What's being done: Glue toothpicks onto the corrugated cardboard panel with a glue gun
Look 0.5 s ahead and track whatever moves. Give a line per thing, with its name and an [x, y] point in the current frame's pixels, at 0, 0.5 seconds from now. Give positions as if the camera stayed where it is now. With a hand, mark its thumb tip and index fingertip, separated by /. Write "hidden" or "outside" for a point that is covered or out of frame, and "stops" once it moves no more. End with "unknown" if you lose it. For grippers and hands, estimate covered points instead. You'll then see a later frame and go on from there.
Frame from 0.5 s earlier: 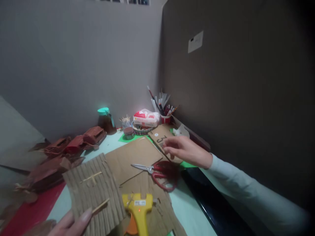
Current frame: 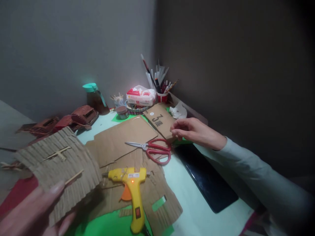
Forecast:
right hand: [173, 132]/[173, 135] [161, 145]/[164, 151]

